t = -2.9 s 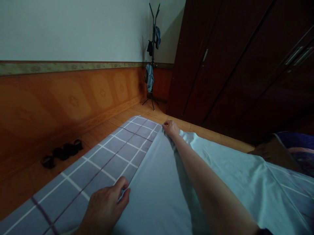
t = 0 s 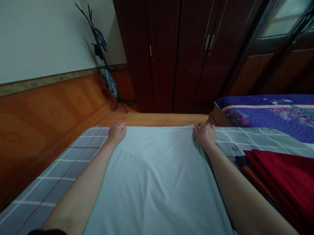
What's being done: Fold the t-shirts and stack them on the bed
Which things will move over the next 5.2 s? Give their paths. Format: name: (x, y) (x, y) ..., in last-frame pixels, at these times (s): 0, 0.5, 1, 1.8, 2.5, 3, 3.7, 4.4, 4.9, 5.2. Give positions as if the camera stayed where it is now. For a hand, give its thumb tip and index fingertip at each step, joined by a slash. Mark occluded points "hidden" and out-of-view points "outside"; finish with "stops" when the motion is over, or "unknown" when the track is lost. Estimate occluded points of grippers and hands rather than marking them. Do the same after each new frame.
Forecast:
pale blue t-shirt with black label: (157, 196) (152, 198) (145, 215) outside (146, 234) outside outside outside outside outside
right hand: (195, 127)/(196, 126) (179, 133)/(183, 127) (183, 136)/(189, 127) outside/(267, 232) outside/(276, 230) unknown

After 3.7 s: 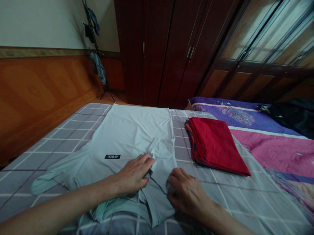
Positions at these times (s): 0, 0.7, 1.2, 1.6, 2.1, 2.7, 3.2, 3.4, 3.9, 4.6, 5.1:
left hand: (145, 175)/(155, 165) (163, 178)/(164, 181) (160, 185)/(161, 188) (165, 190)/(169, 189) (109, 159)/(115, 151) (39, 166)/(40, 172) (34, 171)/(44, 165) (19, 170)/(32, 165) (60, 158)/(52, 161) (81, 162)/(91, 156) (87, 144)/(96, 142)
right hand: (174, 192)/(170, 187) (194, 189)/(188, 186) (197, 193)/(190, 191) (194, 183)/(186, 175) (167, 162)/(169, 147) (74, 225)/(75, 190) (60, 224)/(59, 189) (61, 227)/(59, 191) (67, 230)/(56, 212) (73, 220)/(75, 212) (73, 222)/(75, 212)

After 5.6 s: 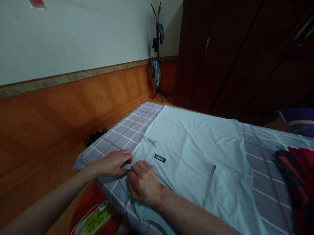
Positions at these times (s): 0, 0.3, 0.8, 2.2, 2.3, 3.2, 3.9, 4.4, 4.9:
pale blue t-shirt with black label: (184, 151) (184, 150) (185, 150) (184, 149) (184, 149) hidden (183, 157) stops
left hand: (125, 168)/(128, 165) (119, 164)/(123, 163) (123, 153)/(126, 155) (153, 141)/(152, 140) (153, 140)/(152, 140) unknown
right hand: (130, 183)/(131, 181) (129, 183)/(131, 181) (133, 179)/(133, 177) (133, 182)/(134, 180) (133, 182)/(134, 179) (153, 133)/(152, 139) outside outside outside

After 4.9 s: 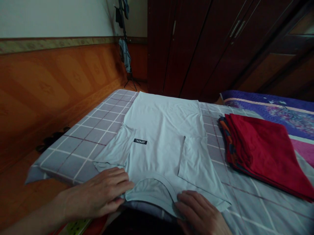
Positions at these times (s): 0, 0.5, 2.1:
pale blue t-shirt with black label: (163, 134) (163, 134) (166, 150)
left hand: (117, 195)/(129, 193) (102, 169)/(125, 161) (117, 152)/(122, 159)
right hand: (186, 213)/(177, 210) (214, 207)/(195, 187) (210, 178)/(214, 185)

